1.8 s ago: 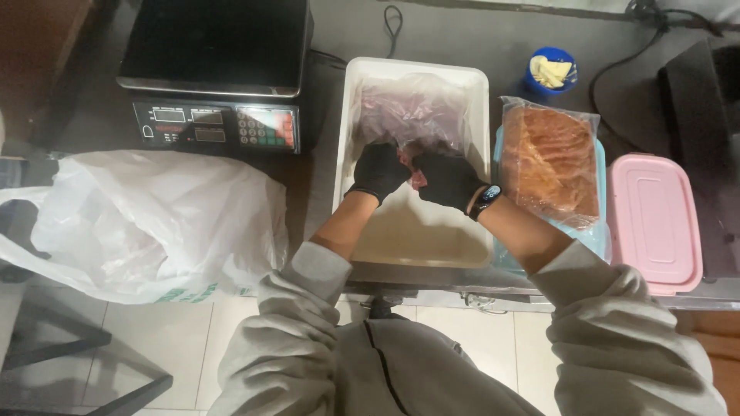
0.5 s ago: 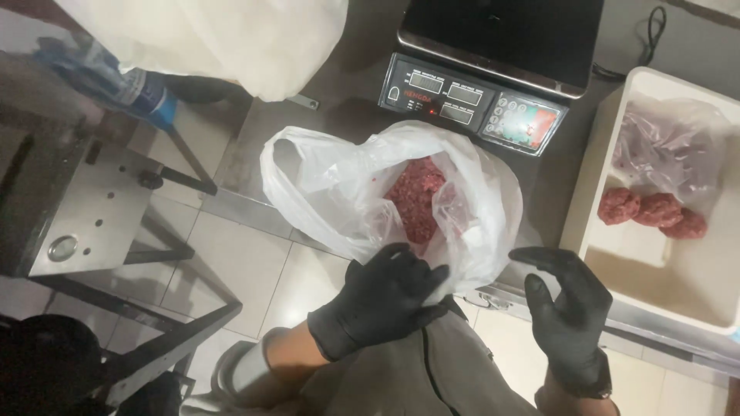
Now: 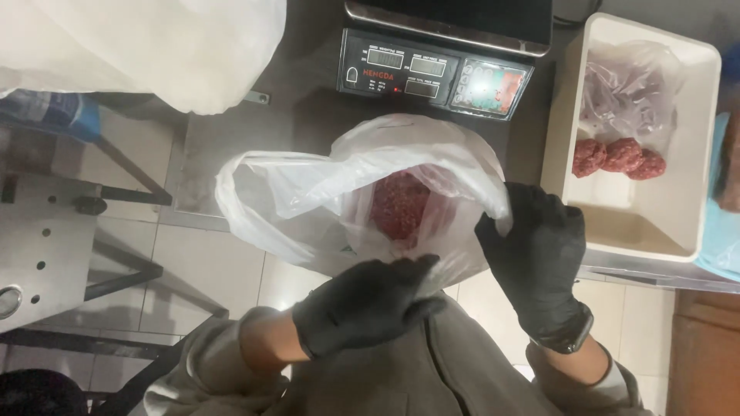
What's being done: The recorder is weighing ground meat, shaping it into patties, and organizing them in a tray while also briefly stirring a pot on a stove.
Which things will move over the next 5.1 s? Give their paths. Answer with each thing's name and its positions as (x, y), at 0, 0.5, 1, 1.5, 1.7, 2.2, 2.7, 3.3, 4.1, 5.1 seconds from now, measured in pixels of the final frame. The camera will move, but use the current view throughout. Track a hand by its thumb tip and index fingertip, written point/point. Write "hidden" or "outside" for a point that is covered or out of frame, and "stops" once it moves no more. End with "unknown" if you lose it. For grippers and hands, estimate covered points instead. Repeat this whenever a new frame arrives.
white plastic bag of ground meat: (387, 202) (400, 198) (408, 204) (387, 208) (382, 205) (379, 199) (390, 200) (381, 206) (387, 204) (375, 200)
left hand: (433, 295)/(433, 255) (428, 206)/(425, 202) (428, 203)/(422, 228) (423, 213)/(417, 232) (420, 197)/(413, 220) (411, 187)/(407, 210) (411, 219)/(414, 213) (381, 240)/(384, 234) (417, 202)/(422, 203) (381, 191)/(387, 161)
right hand: (483, 218)/(503, 188) (497, 223)/(510, 202) (530, 244)/(534, 226) (551, 235)/(547, 218) (553, 233)/(549, 218) (549, 232)/(545, 219) (537, 236)/(532, 221) (530, 235)/(526, 221) (536, 233)/(532, 219) (429, 220)/(415, 192)

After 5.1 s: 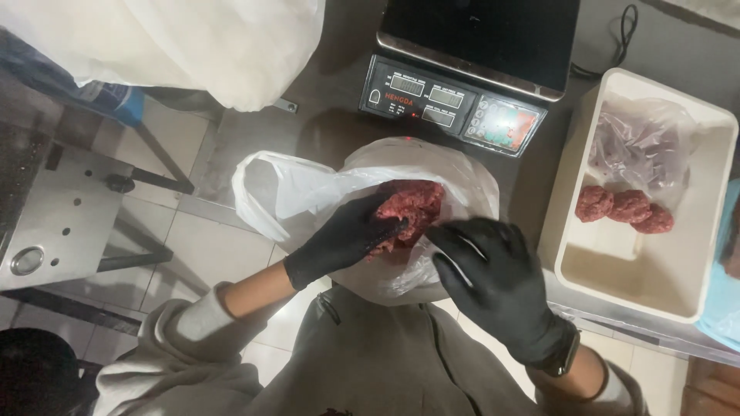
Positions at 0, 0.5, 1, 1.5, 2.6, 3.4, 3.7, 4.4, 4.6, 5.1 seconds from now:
ground meat portion: (399, 217) (390, 223) (391, 228) (416, 122) (507, 37) (544, 44) (544, 31) (592, 42) stops
small scrap of ground meat: hidden hidden hidden hidden hidden hidden hidden (455, 10) (444, 11) (434, 34)
left hand: (400, 222)/(408, 191) (404, 238)/(411, 200) (388, 219)/(405, 197) (409, 103)/(436, 89) outside (479, 53)/(481, 31) (474, 53)/(483, 27) outside outside (448, 23)/(453, 14)
right hand: (446, 259)/(436, 231) (415, 238)/(399, 207) (425, 224)/(425, 198) (431, 272)/(426, 240) (572, 366)/(571, 353) (554, 340)/(553, 328) (539, 344)/(538, 332) (537, 337)/(536, 325) stops

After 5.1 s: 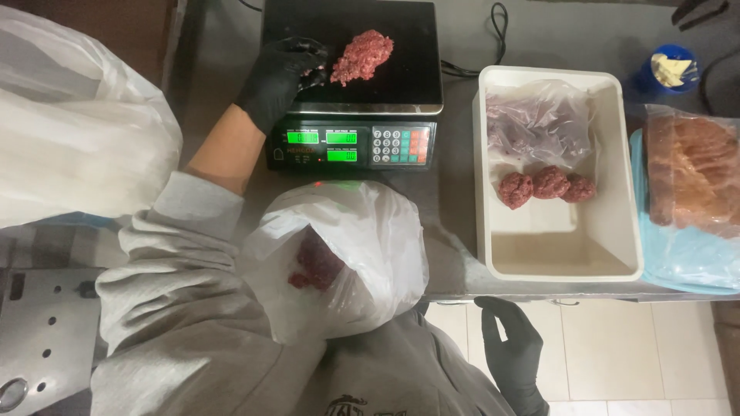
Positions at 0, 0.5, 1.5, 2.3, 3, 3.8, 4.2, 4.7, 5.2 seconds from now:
ground meat portion: (362, 57) (362, 57) (362, 57) (362, 57) (362, 57) (434, 39) (386, 36) (379, 53) (416, 78)
small scrap of ground meat: (310, 72) (279, 161) (353, 104) hidden hidden hidden hidden hidden hidden
left hand: (318, 59)/(320, 51) (284, 147)/(294, 157) (345, 122)/(355, 102) (311, 293)/(322, 280) (372, 58)/(358, 50) (425, 41)/(402, 33) (351, 15)/(352, 11) (361, 51)/(348, 42) (386, 80)/(383, 64)
right hand: (486, 311)/(482, 300) (480, 307)/(475, 297) (498, 322)/(493, 313) (481, 300)/(476, 290) (492, 314)/(489, 304) (512, 326)/(509, 316) (511, 321)/(508, 311) (499, 317)/(495, 308) (490, 320)/(487, 310)

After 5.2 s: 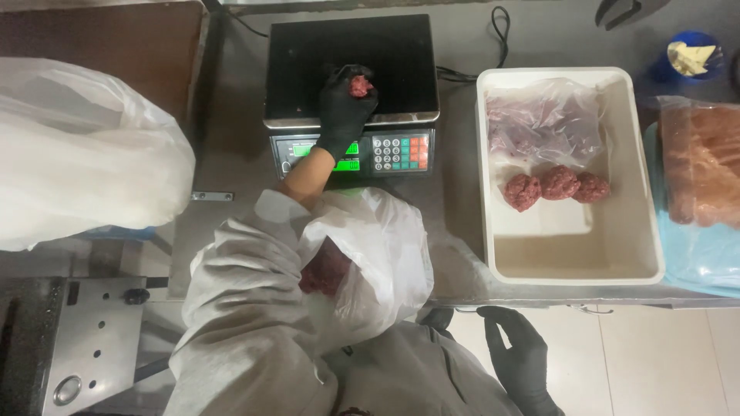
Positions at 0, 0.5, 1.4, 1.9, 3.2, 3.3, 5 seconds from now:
ground meat portion: (360, 86) (325, 70) outside outside (491, 402) (503, 387) hidden
left hand: (368, 89)/(363, 74) (350, 71)/(344, 61) (420, 404)/(461, 399) outside (483, 336)/(513, 345) (475, 314)/(509, 328) (563, 238)/(599, 249)
right hand: (488, 320)/(484, 310) (465, 320)/(461, 310) outside/(485, 365) outside (461, 369)/(473, 372) (494, 350)/(486, 353) unknown

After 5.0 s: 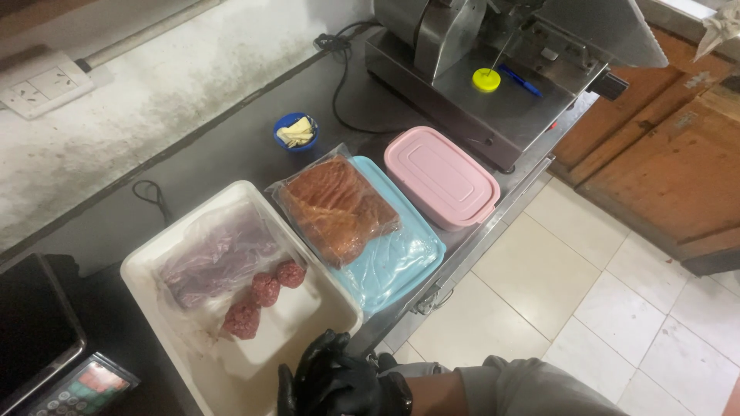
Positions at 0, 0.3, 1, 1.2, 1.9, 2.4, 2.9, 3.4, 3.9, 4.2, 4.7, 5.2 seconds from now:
ground meat portion: hidden outside outside outside outside outside (205, 340) (192, 369) stops

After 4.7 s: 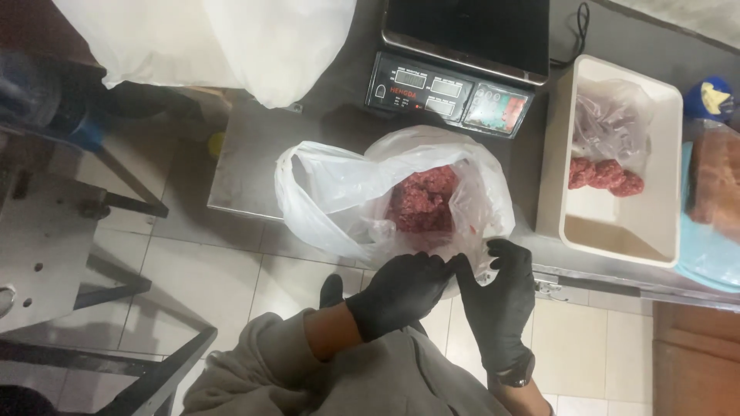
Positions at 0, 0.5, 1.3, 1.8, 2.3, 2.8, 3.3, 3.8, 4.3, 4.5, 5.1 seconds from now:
white plastic bag of ground meat: (405, 199) (423, 217) (423, 217) (423, 217) (423, 217) (423, 217) hidden hidden hidden hidden hidden
ground meat ball: (627, 185) (627, 185) (651, 217) (640, 364) outside outside outside outside outside outside outside
left hand: (441, 286)/(456, 264) (415, 333)/(436, 320) (484, 335)/(497, 322) (590, 300)/(616, 314) outside outside outside outside outside outside outside
right hand: (458, 259)/(492, 244) (546, 304)/(545, 300) (642, 224)/(650, 211) (624, 374)/(656, 344) outside outside outside outside outside outside outside

